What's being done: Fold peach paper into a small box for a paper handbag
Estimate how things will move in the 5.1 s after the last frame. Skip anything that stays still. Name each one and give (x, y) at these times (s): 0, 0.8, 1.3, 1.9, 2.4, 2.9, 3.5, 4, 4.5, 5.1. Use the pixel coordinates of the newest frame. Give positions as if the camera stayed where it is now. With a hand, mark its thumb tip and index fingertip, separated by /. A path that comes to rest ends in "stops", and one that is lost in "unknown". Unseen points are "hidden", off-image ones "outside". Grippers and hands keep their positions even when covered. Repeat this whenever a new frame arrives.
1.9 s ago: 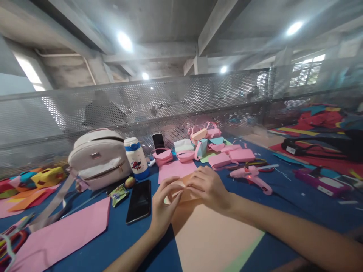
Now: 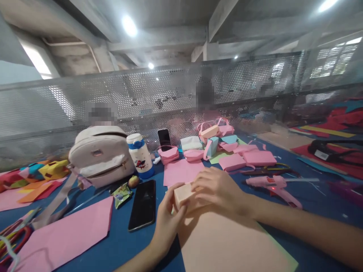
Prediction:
left hand: (187, 200)/(183, 185) (185, 205)/(185, 188) (184, 208)/(186, 189) (185, 204)/(184, 187) (183, 204)/(183, 189) (184, 205)/(184, 189) (185, 205)/(185, 190) (183, 205)/(184, 190) (182, 205)/(184, 191) (191, 199)/(193, 201)
right hand: (193, 195)/(192, 192) (198, 192)/(198, 194) (195, 194)/(196, 196) (194, 194)/(192, 194) (197, 188)/(200, 193) (196, 190)/(197, 194) (199, 193)/(199, 194) (195, 189)/(198, 191) (195, 187)/(198, 192) (193, 196)/(196, 198)

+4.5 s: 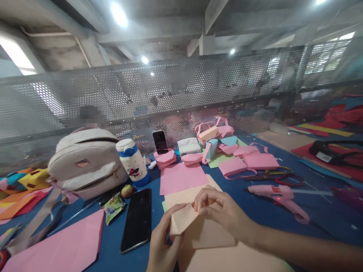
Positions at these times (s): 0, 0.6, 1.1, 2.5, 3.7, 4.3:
left hand: (181, 225)/(183, 207) (191, 223)/(194, 225) (190, 222)/(193, 234) (186, 223)/(189, 232) (190, 236)/(189, 213) (197, 242)/(197, 219)
right hand: (196, 210)/(199, 213) (194, 222)/(197, 222) (198, 213)/(199, 217) (204, 211)/(206, 215) (201, 223)/(199, 223) (199, 242)/(198, 242)

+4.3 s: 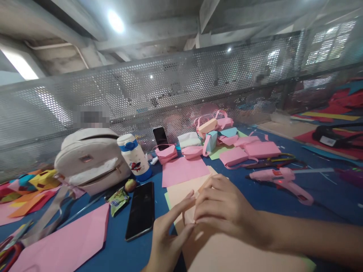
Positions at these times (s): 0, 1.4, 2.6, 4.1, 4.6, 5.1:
folded peach paper box: (196, 207) (199, 208) (196, 206) (203, 203) stops
left hand: (196, 222)/(195, 201) (197, 225)/(198, 204) (192, 218)/(195, 203) outside/(178, 242) unknown
right hand: (197, 220)/(196, 220) (199, 223)/(198, 230) (200, 214)/(196, 220) outside unknown

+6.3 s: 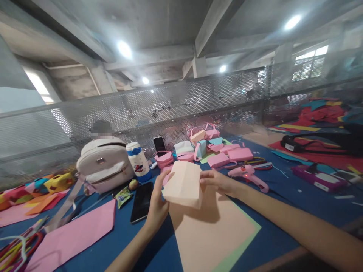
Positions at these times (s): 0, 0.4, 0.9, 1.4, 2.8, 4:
folded peach paper box: (183, 185) (184, 185) (188, 188) (190, 190) stops
left hand: (175, 189)/(170, 171) (171, 189)/(166, 173) (185, 199)/(185, 180) (189, 199)/(185, 179) (186, 203)/(184, 184) (182, 202)/(185, 191)
right hand: (200, 182)/(193, 181) (196, 184)/(191, 188) (198, 178)/(188, 186) (196, 202)/(192, 198) (203, 193)/(193, 189) (197, 190)/(189, 182)

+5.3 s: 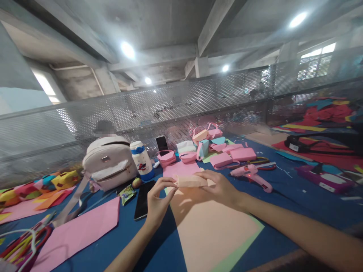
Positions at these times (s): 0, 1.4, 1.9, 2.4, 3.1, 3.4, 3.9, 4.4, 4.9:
left hand: (177, 186)/(177, 188) (181, 186)/(188, 184) (188, 198)/(186, 181) (186, 197)/(186, 181) (186, 201)/(188, 187) (186, 202)/(191, 191) (192, 208)/(196, 207) (190, 203)/(194, 204) (187, 199)/(194, 202)
right hand: (199, 185)/(193, 176) (196, 191)/(191, 180) (201, 183)/(195, 173) (202, 183)/(195, 173) (203, 184)/(192, 174) (204, 182)/(192, 173) (202, 180)/(191, 174) (201, 179)/(191, 173) (202, 176)/(193, 172)

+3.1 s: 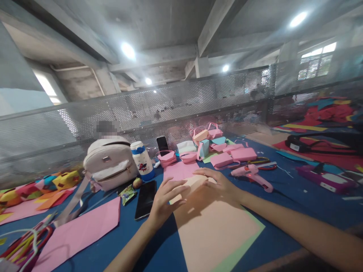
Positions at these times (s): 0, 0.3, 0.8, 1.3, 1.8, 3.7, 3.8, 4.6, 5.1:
folded peach paper box: (192, 187) (192, 188) (193, 191) (194, 189) (194, 187) (188, 177) (187, 177) (188, 168) (199, 173)
left hand: (187, 201)/(189, 187) (187, 202)/(191, 191) (192, 208)/(196, 207) (191, 203)/(195, 204) (188, 199)/(195, 202) unknown
right hand: (204, 184)/(193, 174) (204, 182)/(193, 173) (202, 180)/(191, 174) (201, 179)/(192, 173) (202, 176)/(194, 172) (204, 174)/(203, 167) (204, 174)/(203, 167) (198, 182)/(195, 167) (200, 181)/(201, 180)

